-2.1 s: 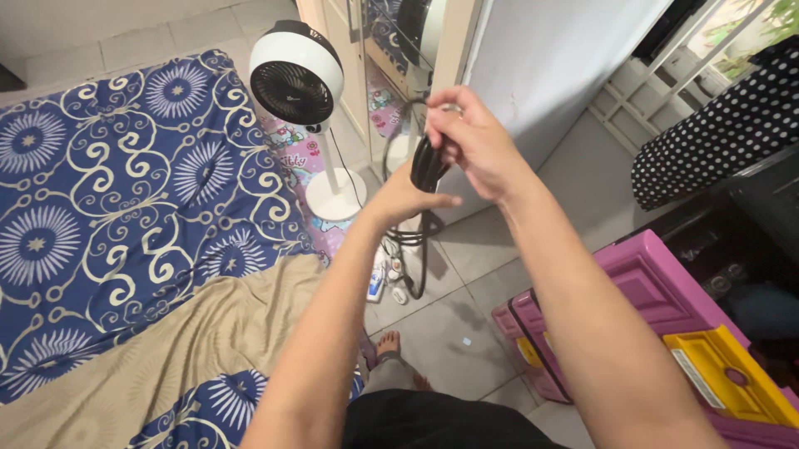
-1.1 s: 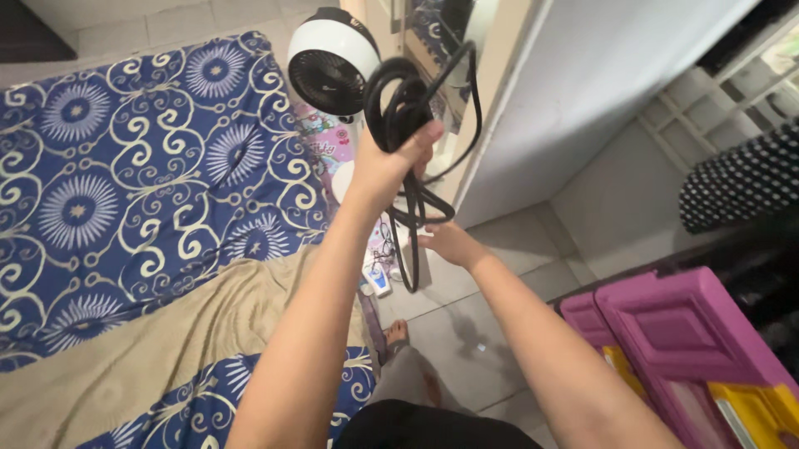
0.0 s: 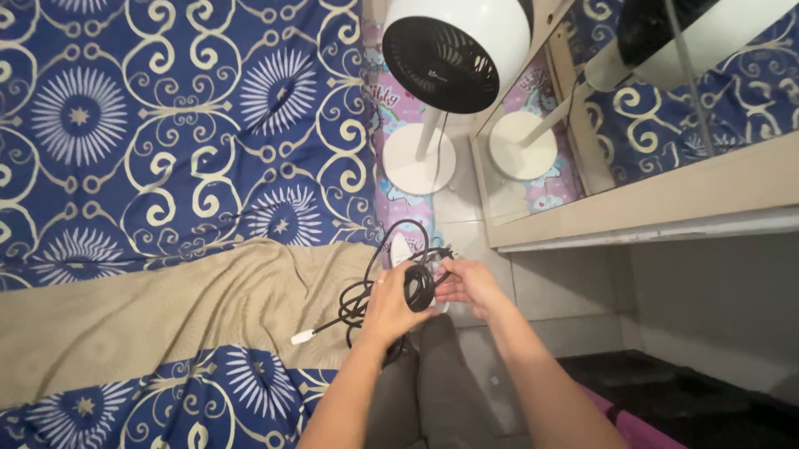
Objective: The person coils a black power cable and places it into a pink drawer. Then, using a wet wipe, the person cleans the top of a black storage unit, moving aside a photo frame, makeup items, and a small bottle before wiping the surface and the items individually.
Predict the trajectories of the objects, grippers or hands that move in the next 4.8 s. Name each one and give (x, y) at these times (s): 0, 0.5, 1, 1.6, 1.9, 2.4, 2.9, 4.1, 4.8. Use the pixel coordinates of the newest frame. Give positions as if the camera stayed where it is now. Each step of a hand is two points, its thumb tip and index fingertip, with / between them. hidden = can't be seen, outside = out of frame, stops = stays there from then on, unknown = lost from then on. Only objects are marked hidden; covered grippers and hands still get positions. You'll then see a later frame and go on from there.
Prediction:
white power strip with black cable: (402, 287) (420, 285) (412, 293) (399, 315) (394, 305) (390, 318) (375, 317) (355, 311) (348, 358)
small white plug with cord: hidden (404, 223) (396, 222) (390, 222) (311, 181) (311, 181) hidden hidden hidden
large white charger: hidden (431, 251) (418, 267) (403, 285) (396, 282) (426, 252) (304, 186) stops
white charger with black cord: hidden (450, 298) (439, 307) (427, 318) (423, 306) (423, 313) hidden (399, 302) (322, 264)
left hand: (435, 313)/(412, 263) (412, 249)/(381, 238) (407, 265)/(378, 255) (388, 287)/(358, 282) (376, 280)/(348, 276) (365, 289)/(341, 284) (344, 301)/(319, 299) (324, 292)/(294, 294) (320, 309)/(335, 296)
right hand: (448, 259)/(442, 272) (449, 250)/(444, 265) (409, 254)/(419, 266) (403, 234)/(402, 243) (395, 267)/(407, 281) (419, 245)/(419, 250) (383, 298)/(404, 303) (384, 294)/(393, 290) (362, 264)/(363, 277)

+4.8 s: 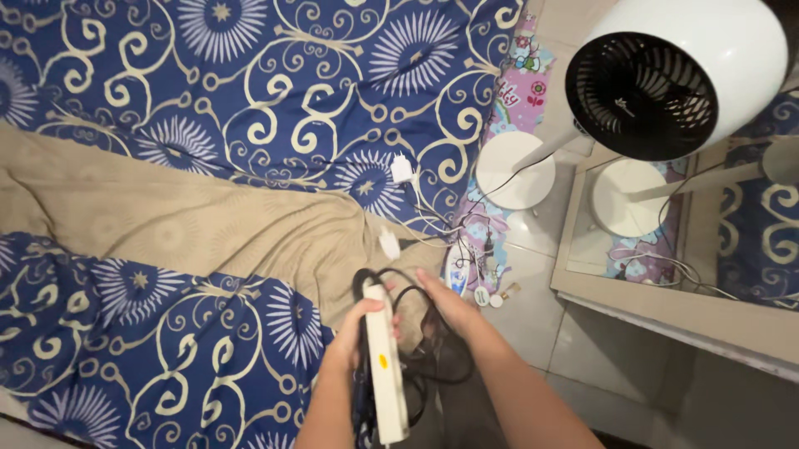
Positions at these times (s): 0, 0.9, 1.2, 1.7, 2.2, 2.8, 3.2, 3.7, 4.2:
white power strip with black cable: (383, 362) outside outside hidden outside outside outside outside outside
left hand: (374, 304)/(390, 294) outside outside unknown
right hand: (424, 271)/(419, 282) outside outside unknown

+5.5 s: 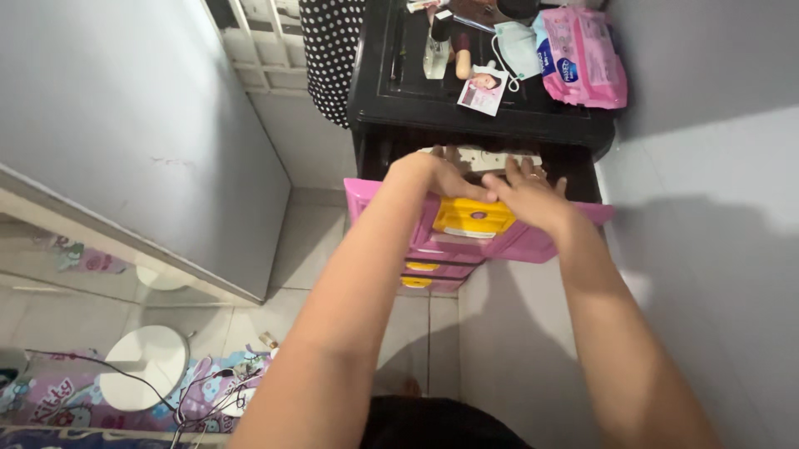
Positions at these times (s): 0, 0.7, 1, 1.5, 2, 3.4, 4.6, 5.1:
pink drawer with yellow handle: (474, 218) (468, 194) (460, 191) (461, 175) (459, 155) (459, 155) hidden hidden
pink wet wipes pack: (582, 57) (582, 57) (582, 57) (582, 57) (582, 57) (582, 57) (582, 57) outside
left hand: (490, 209)/(472, 162) (441, 165)/(457, 149) (430, 174)/(441, 118) (432, 164)/(439, 120) (428, 149)/(435, 110) outside outside (630, 30)/(650, 16)
right hand: (490, 180)/(514, 157) (472, 190)/(498, 115) (471, 186)/(493, 121) (468, 168)/(490, 131) (463, 160)/(484, 121) outside outside (584, 54)/(636, 24)

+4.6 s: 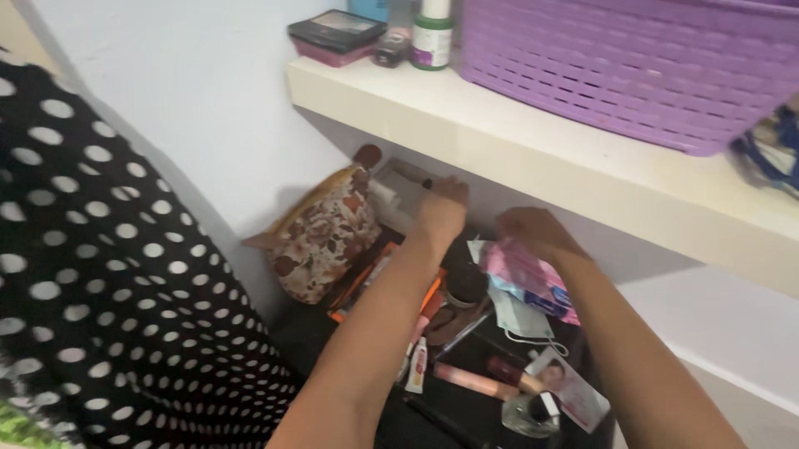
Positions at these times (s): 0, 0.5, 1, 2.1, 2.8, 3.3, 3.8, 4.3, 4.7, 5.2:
pink wet wipes pack: (531, 277) (546, 276) (571, 280) (545, 291) (559, 283) (565, 292) (574, 306) (540, 295) (534, 260) (441, 178)
small white open box: (402, 193) (451, 238) stops
white wet wipe: hidden hidden hidden hidden hidden hidden hidden (587, 326) (603, 302) (547, 279)
left hand: (462, 206)/(464, 197) (516, 266)/(509, 248) (534, 266)/(526, 226) (536, 274)/(516, 249) (550, 277)/(522, 234) (558, 281)/(541, 222) (547, 292)/(562, 273) (529, 268)/(513, 237) (510, 229)/(507, 195) (504, 166)/(504, 149)
right hand: (503, 237)/(496, 223) (543, 315)/(548, 273) (587, 246)/(586, 245) (555, 296)/(557, 290) (577, 276)/(588, 273) (572, 286)/(573, 283) (595, 268)/(596, 262) (581, 287)/(570, 285) (606, 269)/(587, 267) (564, 250)/(546, 244)

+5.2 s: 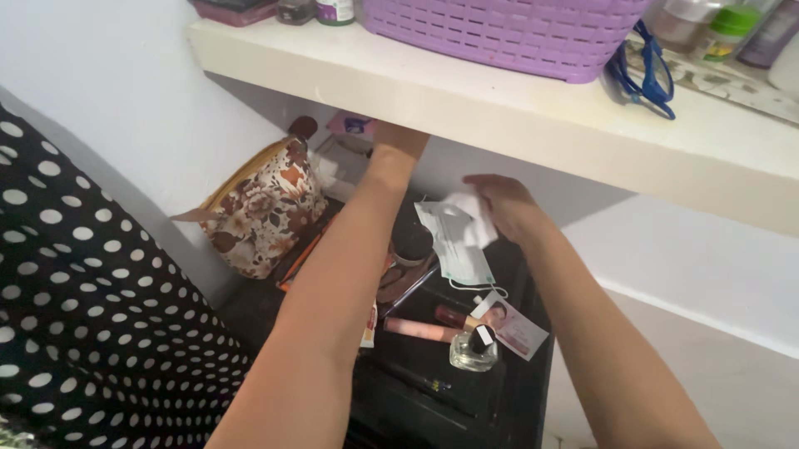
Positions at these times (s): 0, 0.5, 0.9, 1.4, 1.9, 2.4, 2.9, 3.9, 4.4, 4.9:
pink wet wipes pack: (356, 126) (336, 151) (356, 156) stops
white wet wipe: (469, 217) (451, 196) (483, 197) (515, 243) (517, 217) (463, 196) (484, 227) (562, 270) (509, 237) (519, 259)
light green face mask: (457, 249) (457, 249) (457, 249) (457, 249) (457, 249) (457, 249) (502, 236) outside stops
small glass bottle with black cap: (474, 349) (474, 349) (474, 349) (474, 349) (474, 349) (474, 349) (474, 349) (474, 349) (474, 349) (469, 326)
left hand: (422, 113)/(420, 95) (410, 141)/(385, 123) (476, 171)/(470, 179) (497, 212)/(499, 209) (484, 167)/(475, 164) (409, 140)/(406, 132) (507, 192)/(511, 186) (548, 231)/(543, 203) (475, 177)/(452, 189) (465, 326)/(462, 299)
right hand: (482, 187)/(466, 184) (459, 174)/(456, 162) (505, 186)/(505, 168) (522, 238)/(518, 225) (531, 216)/(534, 195) (506, 203)/(511, 196) (518, 247)/(514, 230) (600, 246)/(580, 244) (542, 205)/(524, 206) (532, 216)/(525, 220)

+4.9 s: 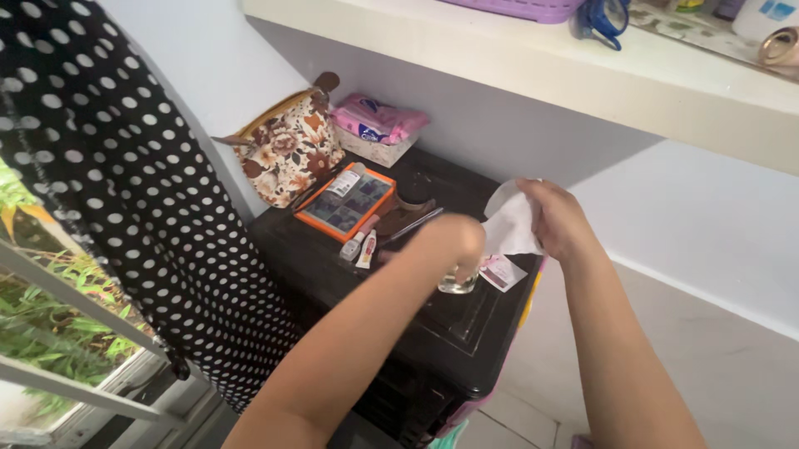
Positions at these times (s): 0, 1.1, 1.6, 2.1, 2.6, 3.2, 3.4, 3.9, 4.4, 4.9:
white wet wipe: (512, 222) (526, 199) (537, 202) (529, 180) (529, 196) (490, 195) (486, 196) (488, 202) (496, 187) (489, 196)
small glass bottle with black cap: (458, 277) (490, 200) (495, 194) (446, 152) (417, 163) (413, 161) (406, 164) (402, 161) (397, 156) (397, 156)
round black jar: (415, 191) (415, 191) (415, 191) (415, 191) (415, 191) (415, 191) (415, 191) (415, 191) (442, 186) (473, 181)
left hand: (457, 280)/(459, 259) (507, 173)/(499, 168) (508, 181)/(498, 164) (475, 126)/(469, 128) (426, 144)/(425, 141) (414, 150)/(434, 140) (409, 155)/(426, 149) (413, 176)/(421, 157) (452, 206)/(450, 150) (463, 174)/(478, 165)
right hand: (524, 181)/(519, 186) (517, 192)/(502, 187) (520, 188)/(510, 183) (520, 175)/(518, 179) (522, 192)/(525, 188) (487, 197)/(492, 182) (487, 198)/(486, 184) (489, 197)/(485, 188) (503, 183)/(500, 172) (495, 196)/(490, 191)

